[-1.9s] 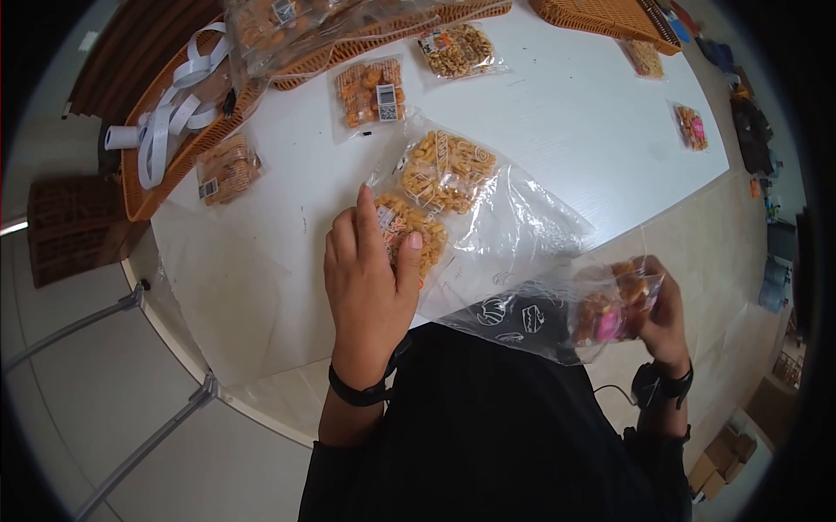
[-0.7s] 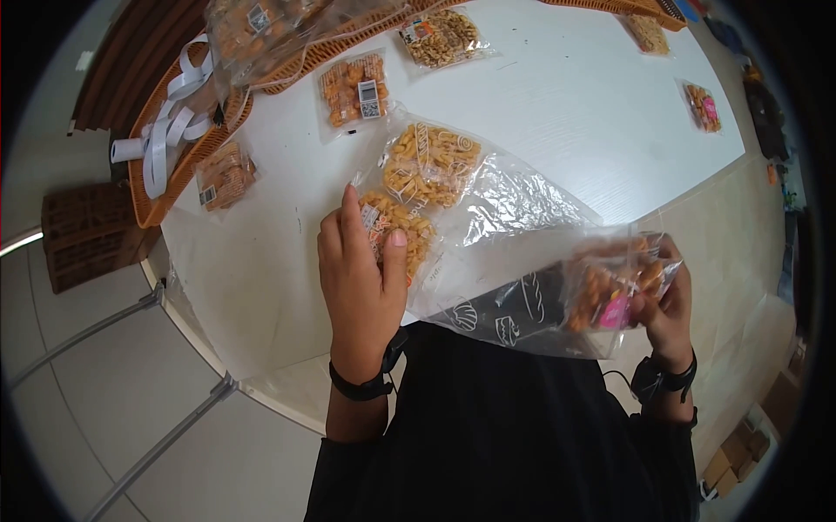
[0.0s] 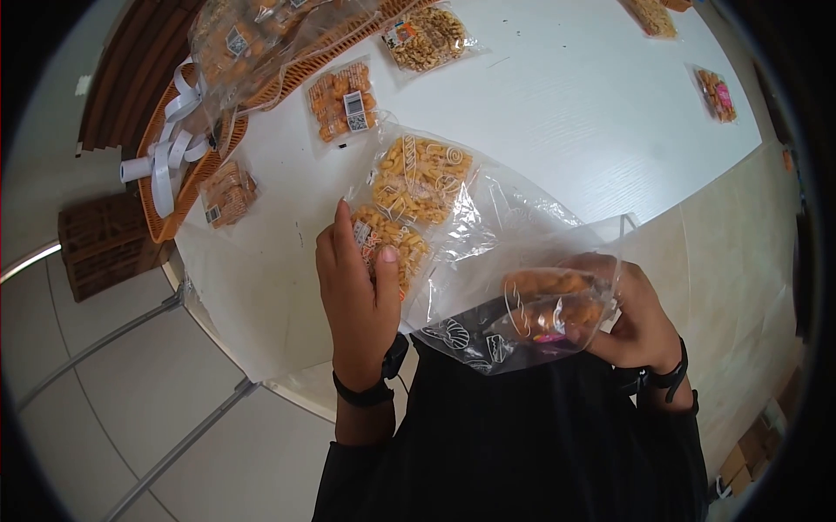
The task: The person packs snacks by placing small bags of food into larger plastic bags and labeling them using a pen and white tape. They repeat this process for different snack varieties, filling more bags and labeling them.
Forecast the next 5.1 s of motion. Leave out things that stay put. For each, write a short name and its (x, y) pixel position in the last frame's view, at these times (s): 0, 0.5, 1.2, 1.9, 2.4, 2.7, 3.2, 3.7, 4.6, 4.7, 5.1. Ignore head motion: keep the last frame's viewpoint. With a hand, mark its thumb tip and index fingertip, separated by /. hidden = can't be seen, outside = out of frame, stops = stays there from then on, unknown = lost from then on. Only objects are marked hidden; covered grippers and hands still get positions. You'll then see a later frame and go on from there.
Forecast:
large clear printed plastic bag with yellow snack packets: (477, 251) (464, 252) (490, 223) (493, 217) (492, 217) (492, 217) (476, 220) (478, 211) (444, 207) (445, 207) (458, 212)
snack packet with pink label: (555, 308) (537, 295) (558, 245) (568, 202) (562, 191) (565, 194) (536, 209) (498, 215) (486, 176) stops
left hand: (384, 250)/(343, 206) (377, 256)/(335, 214) (398, 244)/(350, 235) (408, 247)/(351, 228) (403, 249)/(349, 228) (409, 248)/(352, 226) (409, 270)/(333, 240) (388, 306)/(325, 255) (288, 334)/(249, 295) (214, 291)/(186, 268) (227, 178)/(232, 186)
right hand: (568, 331)/(569, 269) (554, 330)/(548, 260) (575, 265)/(573, 189) (579, 197)/(571, 166) (570, 182)/(561, 151) (576, 186)/(569, 154) (564, 217)/(568, 169) (509, 201)/(500, 163) (612, 165)/(607, 134) (639, 172)/(632, 155) (686, 251)/(681, 242)

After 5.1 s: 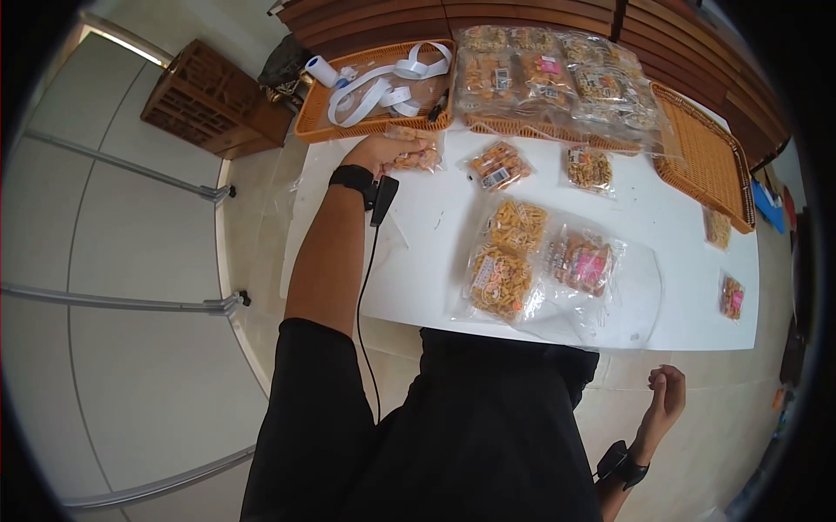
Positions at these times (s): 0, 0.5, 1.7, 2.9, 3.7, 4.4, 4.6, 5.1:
brown snack packet with barcode: (414, 151) (412, 159) (640, 324) (594, 323) (564, 325) (557, 309) stops
left hand: (426, 146)/(414, 153) (419, 152)/(417, 149) (464, 262)/(452, 230) (493, 285)/(476, 238) (486, 284)/(472, 236) (481, 281)/(471, 236) (482, 281)/(469, 237) (488, 275)/(465, 235)
right hand: (663, 373)/(661, 368) (655, 423)/(658, 412) (643, 321)/(645, 305) (603, 315)/(603, 306) (586, 327)/(591, 326) (576, 300)/(592, 285) (604, 298)/(607, 292) (612, 327)/(597, 322)

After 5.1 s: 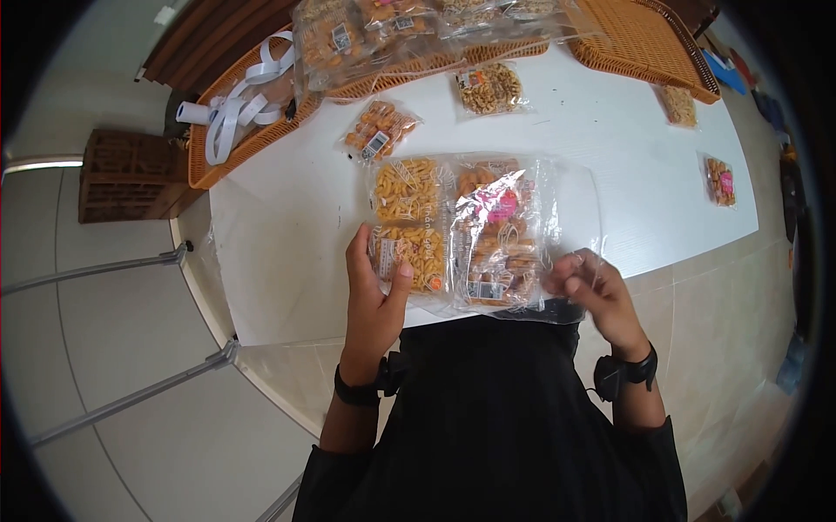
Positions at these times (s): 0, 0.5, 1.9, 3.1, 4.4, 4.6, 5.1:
large clear printed plastic bag with yellow snack packets: (470, 235) (482, 215) (477, 223) stops
long white label tape strip: (244, 102) (244, 102) (239, 111) (173, 149) (182, 157) (188, 148) (209, 139)
left hand: (402, 264)/(362, 228) (409, 268)/(371, 224) (236, 147)/(230, 141) (180, 253)/(181, 251) (276, 152)/(281, 142) (275, 149)/(287, 141) (293, 128)/(316, 118)
right hand: (575, 276)/(555, 272) (568, 273)/(552, 286) (679, 194)/(668, 206) (272, 148)/(266, 144) (287, 124)/(263, 103) (291, 135)/(269, 119) (318, 130)/(298, 118)

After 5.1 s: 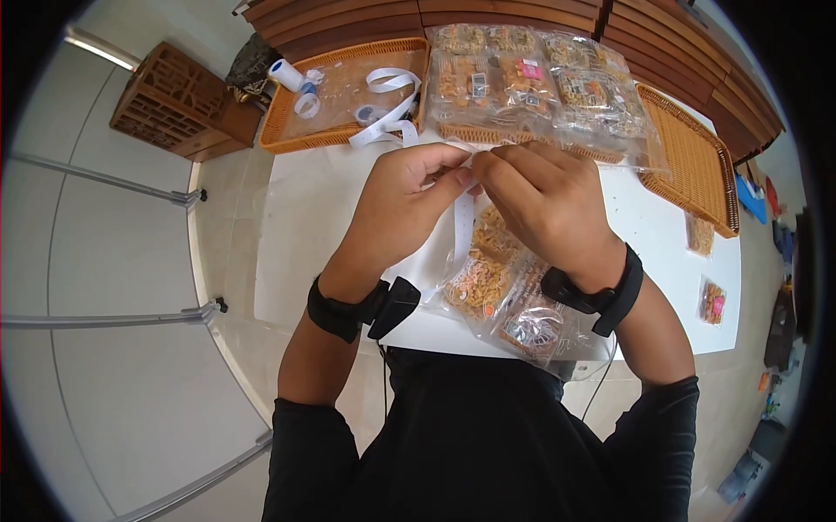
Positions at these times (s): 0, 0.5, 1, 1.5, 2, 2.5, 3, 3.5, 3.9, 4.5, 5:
long white label tape strip: (421, 144) (432, 158) (393, 126) (392, 119) stops
black and clear pen: (409, 116) (409, 116) (409, 116) (409, 116) (409, 116) (409, 116) (415, 102) (368, 94) (365, 132) (549, 403) (625, 346)
small white sticker label: hidden (601, 213) (575, 314) (541, 290) stops
left hand: (472, 171)/(483, 168) (412, 150)/(414, 141) (329, 112)/(324, 100) (354, 68)/(351, 64) (364, 58)/(354, 57) (378, 193)/(376, 192) (414, 121)/(407, 114) (352, 112)/(347, 101) (324, 152)/(327, 146) (527, 433)/(543, 419) (552, 389)/(573, 346)
right hand: (494, 185)/(489, 170) (602, 221)/(611, 214) (583, 303)/(591, 300) (555, 289)/(565, 274) (634, 319)/(636, 319) (635, 316)/(635, 315) (629, 315)/(632, 313) (627, 315)/(631, 313) (640, 324)/(642, 323) (536, 359)/(564, 372) (660, 373)/(639, 321)

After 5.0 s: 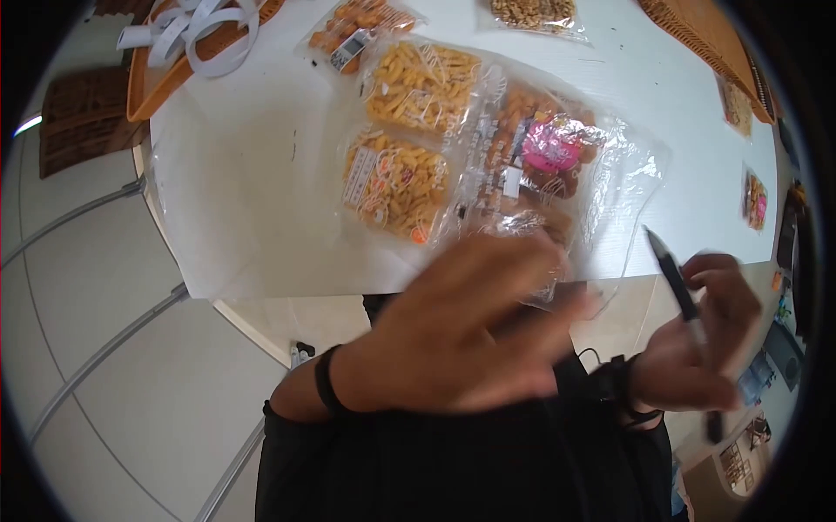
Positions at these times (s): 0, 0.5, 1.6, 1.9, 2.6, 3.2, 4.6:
black and clear pen: (686, 320) (600, 218) (603, 243) (600, 230) (605, 236) (654, 259) (493, 252)
left hand: (547, 378)/(586, 312) (527, 283)/(523, 218) (530, 258)/(517, 221) (525, 259)/(513, 224) (535, 267)/(523, 226) (511, 290)/(543, 205) (377, 261)/(325, 173)
right hand: (735, 406)/(708, 261) (564, 192)/(553, 156) (539, 210)/(549, 188) (537, 202)/(546, 180) (545, 208)/(556, 188) (633, 230)/(642, 193) (512, 329)/(531, 356)

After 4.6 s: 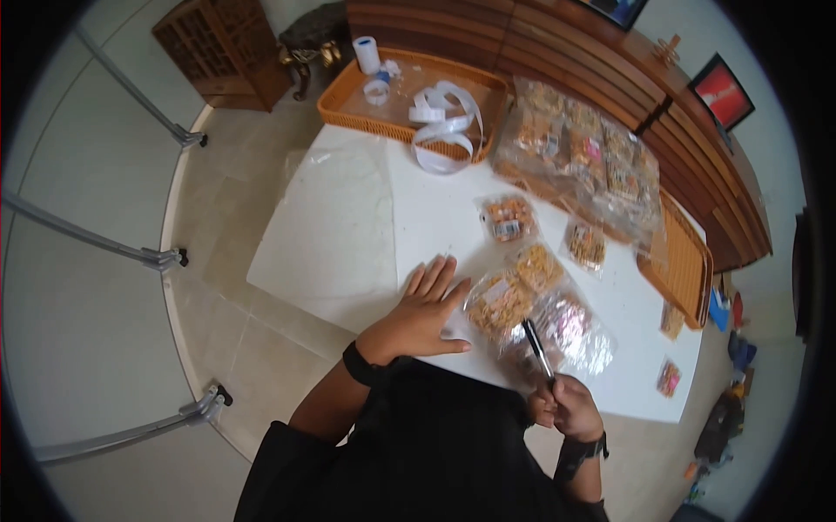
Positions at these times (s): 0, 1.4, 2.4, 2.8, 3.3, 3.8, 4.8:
large clear printed plastic bag with yellow snack packets: (538, 313) (544, 333) (590, 401) (699, 366) (689, 255) (682, 256) (689, 252)
snack packet with pink label: (564, 315) (573, 327) (604, 409) (709, 367) (695, 263) stops
brown snack packet with barcode: (533, 358) (543, 365) (570, 397) (697, 346) (681, 251) stops
black and clear pen: (539, 352) (440, 214) stops
left hand: (464, 342)/(464, 281) (483, 331)/(469, 295) (530, 427)/(541, 395) (658, 374)/(668, 354) (669, 270)/(669, 263) (669, 303)/(664, 306) (377, 311)/(349, 270)
right hand: (555, 374)/(549, 399) (581, 344)/(602, 314) (565, 437)/(574, 442) (664, 400)/(671, 396) (682, 290)/(681, 281) (673, 288)/(675, 281) (551, 433)/(551, 431)

